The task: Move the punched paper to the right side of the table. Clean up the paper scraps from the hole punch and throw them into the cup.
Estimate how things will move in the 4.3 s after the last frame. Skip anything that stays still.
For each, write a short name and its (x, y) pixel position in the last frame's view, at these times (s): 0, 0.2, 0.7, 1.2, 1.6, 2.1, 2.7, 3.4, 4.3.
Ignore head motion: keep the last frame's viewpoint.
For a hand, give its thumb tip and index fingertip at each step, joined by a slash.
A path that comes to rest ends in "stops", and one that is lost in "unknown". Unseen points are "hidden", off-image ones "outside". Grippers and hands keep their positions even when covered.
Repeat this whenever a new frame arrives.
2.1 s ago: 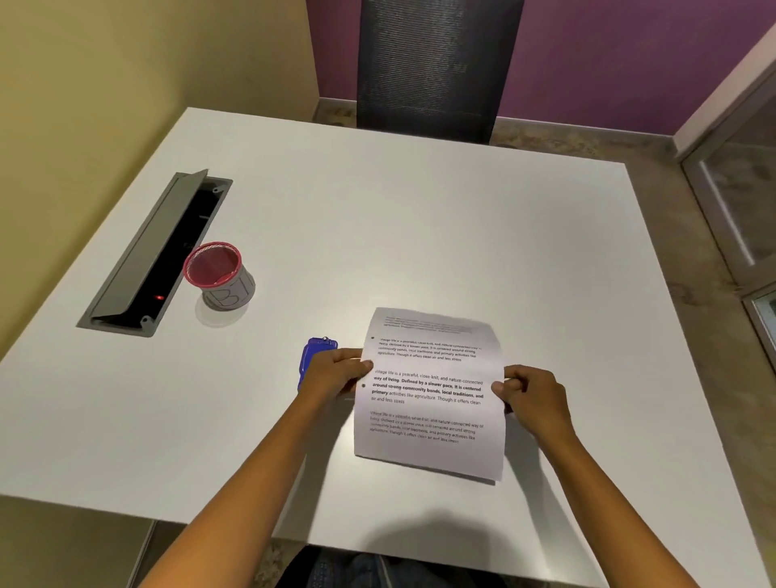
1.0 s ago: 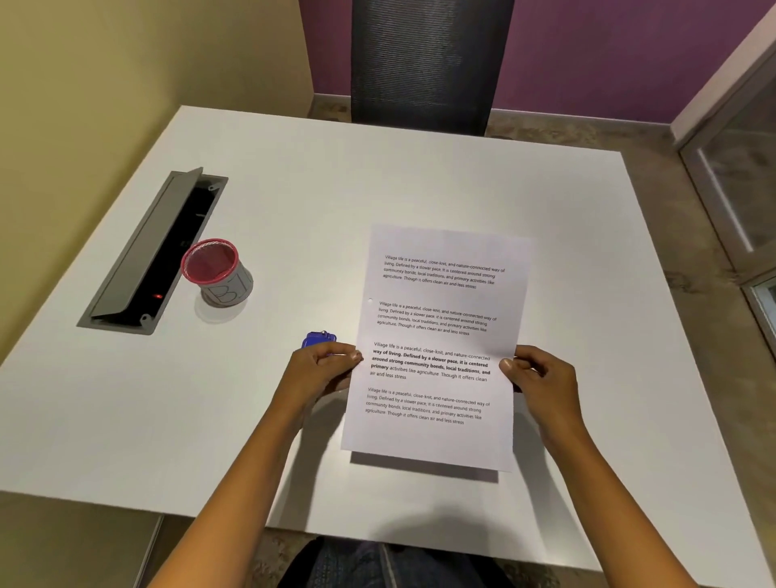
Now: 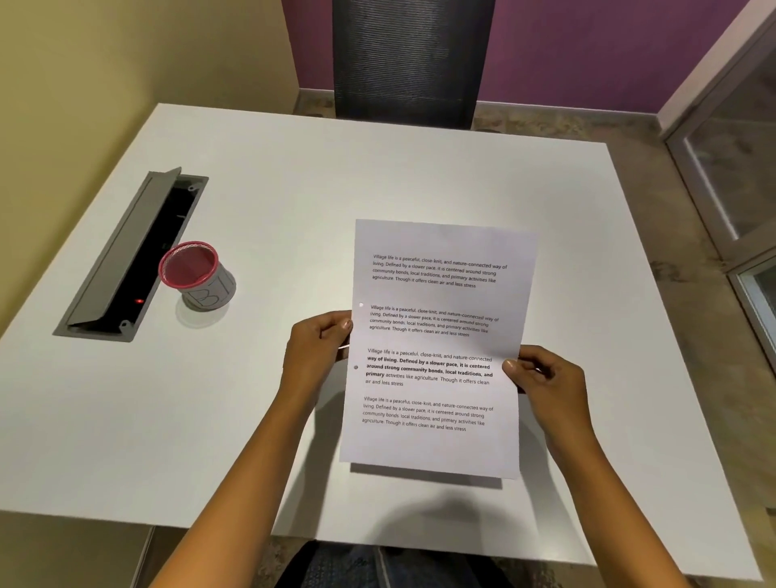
printed white paper sheet: (435, 347) (451, 344) (494, 302) (525, 252) (530, 261) stops
left hand: (348, 325)/(362, 319) (364, 332)/(366, 327) (428, 283)/(428, 286) (471, 234)/(472, 240) (476, 244)/(480, 246) (475, 246)/(478, 249) (449, 274)/(458, 273) (293, 386)/(291, 373) (281, 368)/(287, 372)
right hand: (507, 367)/(504, 353) (521, 360)/(520, 348) (557, 308)/(565, 301) (577, 254)/(582, 253) (578, 264)/(583, 261) (580, 268)/(586, 267) (552, 290)/(553, 286) (392, 386)/(383, 382) (310, 338)/(314, 338)

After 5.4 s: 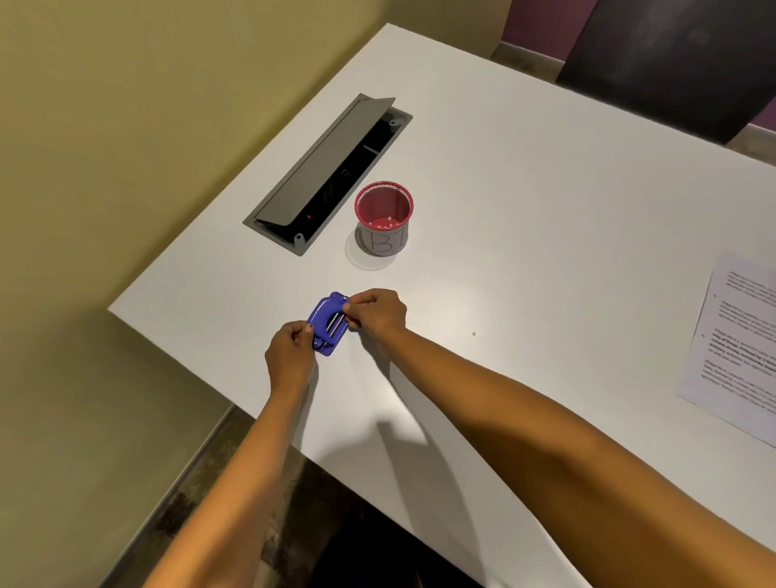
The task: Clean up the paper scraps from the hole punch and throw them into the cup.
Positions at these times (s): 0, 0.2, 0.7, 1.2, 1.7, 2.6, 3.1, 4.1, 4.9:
left hand: (305, 327)/(311, 328) (308, 326)/(314, 327) (351, 345)/(357, 341) (440, 371)/(439, 365) (444, 372)/(442, 367) (438, 365)/(441, 369) (403, 378)/(420, 377) (428, 373)/(439, 373) (414, 375)/(416, 349)
right hand: (349, 310)/(350, 309) (348, 309)/(351, 308) (482, 303)/(477, 302) (486, 333)/(482, 337) (493, 339)/(480, 337) (494, 376)/(486, 380) (459, 371)/(454, 376) (459, 382)/(449, 383) (465, 375)/(455, 369)

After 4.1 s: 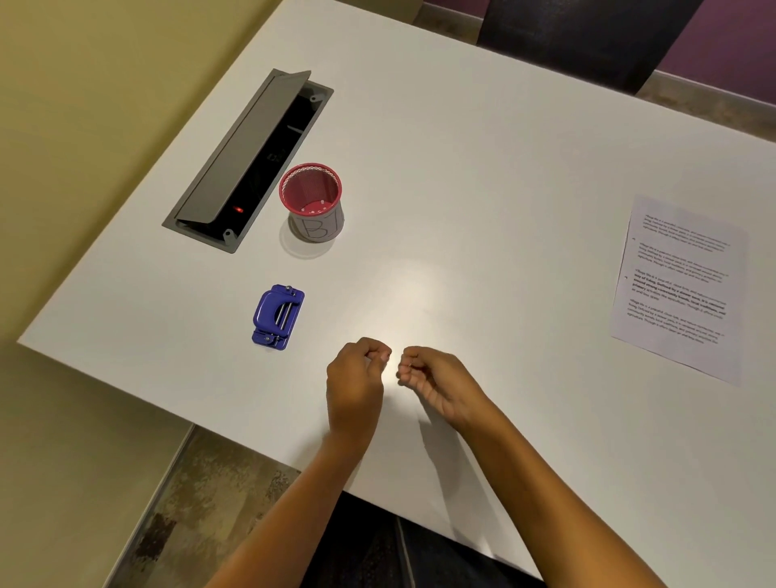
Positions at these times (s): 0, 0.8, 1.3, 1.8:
left hand: (377, 354)/(389, 353) (366, 358)/(366, 332) (372, 366)/(358, 329) (370, 365)/(359, 330)
right hand: (410, 358)/(401, 359) (415, 350)/(405, 346) (394, 226)/(373, 225) (311, 190)/(303, 183)

